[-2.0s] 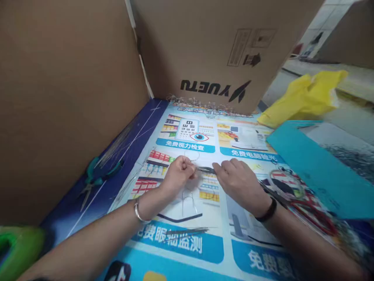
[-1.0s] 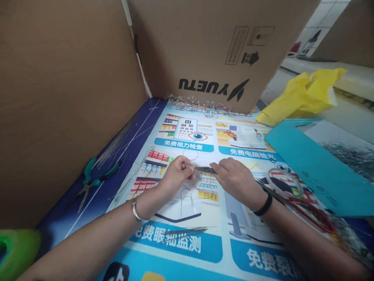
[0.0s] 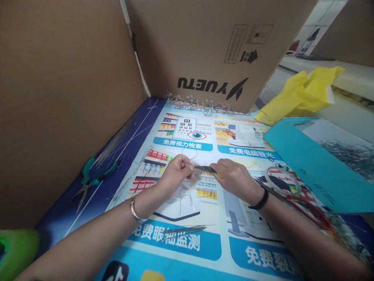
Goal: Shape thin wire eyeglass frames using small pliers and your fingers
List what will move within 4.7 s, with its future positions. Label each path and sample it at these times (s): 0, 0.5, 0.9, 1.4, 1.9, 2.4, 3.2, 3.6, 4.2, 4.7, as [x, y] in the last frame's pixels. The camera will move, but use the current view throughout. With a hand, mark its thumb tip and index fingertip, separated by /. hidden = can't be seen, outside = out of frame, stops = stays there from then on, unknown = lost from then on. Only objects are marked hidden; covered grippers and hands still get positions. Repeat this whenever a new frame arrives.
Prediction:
yellow-handled needle-nose pliers: [211, 169] [224, 161] [213, 168] stops
thin wire eyeglass frame: [193, 166] [193, 164] [193, 162] [193, 164] [192, 164] [192, 164] [193, 165] [192, 165] [192, 166] [188, 159]
left hand: [197, 166]/[191, 165] [194, 162]/[186, 162] [194, 161]/[185, 160] [197, 164]/[187, 163] [196, 163]/[186, 162] [195, 163]/[187, 163] [196, 165]/[189, 163] [197, 165]/[189, 163] [197, 165]/[189, 163] [188, 158]/[181, 158]
right hand: [213, 172]/[212, 169] [220, 164]/[218, 159] [215, 170]/[212, 166] [215, 169]/[212, 166] [214, 169]/[211, 164] [213, 170]/[211, 165] [214, 170]/[212, 167] [215, 170]/[212, 168] [214, 171]/[212, 170] [209, 173]/[210, 169]

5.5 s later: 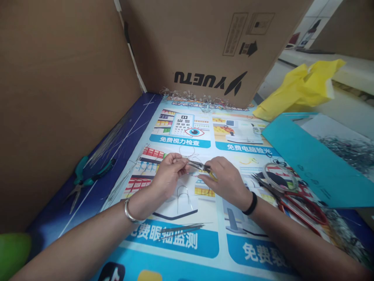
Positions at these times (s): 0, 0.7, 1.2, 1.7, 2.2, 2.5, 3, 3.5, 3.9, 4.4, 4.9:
yellow-handled needle-nose pliers: [206, 169] [210, 166] [213, 161] [207, 167] [208, 168] [210, 167] [213, 164] stops
thin wire eyeglass frame: [188, 162] [189, 160] [190, 163] [189, 162] [189, 162] [190, 162] [195, 168] [198, 168] [200, 171] [204, 176] [203, 177]
left hand: [188, 159]/[181, 158] [189, 159]/[182, 159] [191, 162]/[184, 160] [189, 161]/[182, 158] [190, 161]/[183, 158] [191, 160]/[183, 158] [193, 163]/[185, 159] [197, 168]/[191, 163] [199, 169]/[195, 166] [206, 179]/[203, 177] [205, 176]/[198, 176]
right hand: [200, 175]/[205, 168] [204, 174]/[209, 165] [206, 166]/[211, 162] [198, 181]/[206, 166] [198, 179]/[204, 167] [199, 178]/[206, 166] [203, 172]/[207, 165] [208, 170]/[207, 163] [208, 169]/[209, 167] [206, 169]/[208, 168] [205, 171]/[209, 172]

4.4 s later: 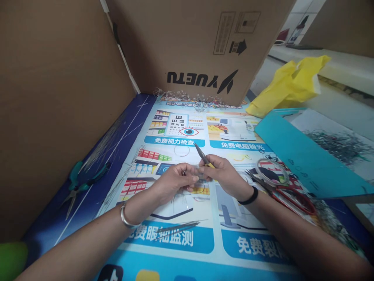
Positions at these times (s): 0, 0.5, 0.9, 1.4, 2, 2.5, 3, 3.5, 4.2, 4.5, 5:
yellow-handled needle-nose pliers: [207, 162] [206, 163] [203, 164] [202, 164] [202, 164] [203, 165] [202, 167] [201, 167] [206, 167] [206, 170] [205, 171]
thin wire eyeglass frame: [198, 176] [196, 176] [196, 177] [194, 180] [192, 175] [187, 171] [187, 169] [189, 169] [184, 163] [183, 165] [184, 166]
left hand: [199, 178]/[197, 176] [198, 175]/[191, 175] [198, 176]/[188, 176] [200, 180]/[191, 174] [195, 167]/[193, 176] [188, 160]/[188, 168] [187, 160]/[189, 168] [189, 163]/[189, 166] [185, 159]/[185, 159] [184, 162]/[186, 159] [185, 164]/[187, 161]
right hand: [199, 168]/[202, 167] [198, 170]/[203, 171] [196, 170]/[201, 173] [194, 171]/[201, 173] [196, 169]/[199, 173] [198, 171]/[198, 171] [198, 171]/[197, 172] [196, 173]/[195, 173] [202, 172]/[203, 171] [204, 176]/[203, 172] [203, 176]/[202, 175]

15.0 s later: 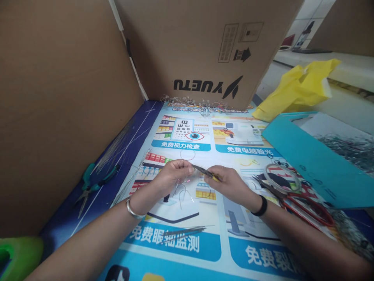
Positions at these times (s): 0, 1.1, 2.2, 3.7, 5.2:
yellow-handled needle-nose pliers: [210, 174] [212, 177] [214, 172] [214, 171] [206, 165]
thin wire eyeglass frame: [192, 168] [193, 175] [191, 168] stops
left hand: [195, 170]/[192, 172] [193, 180]/[190, 181] [188, 160]/[189, 167] [191, 168]/[187, 171] [187, 166]/[187, 167]
right hand: [206, 178]/[207, 182] [214, 179]/[213, 179] [212, 175]/[214, 179] [211, 174]/[215, 179] [204, 168]/[205, 169]

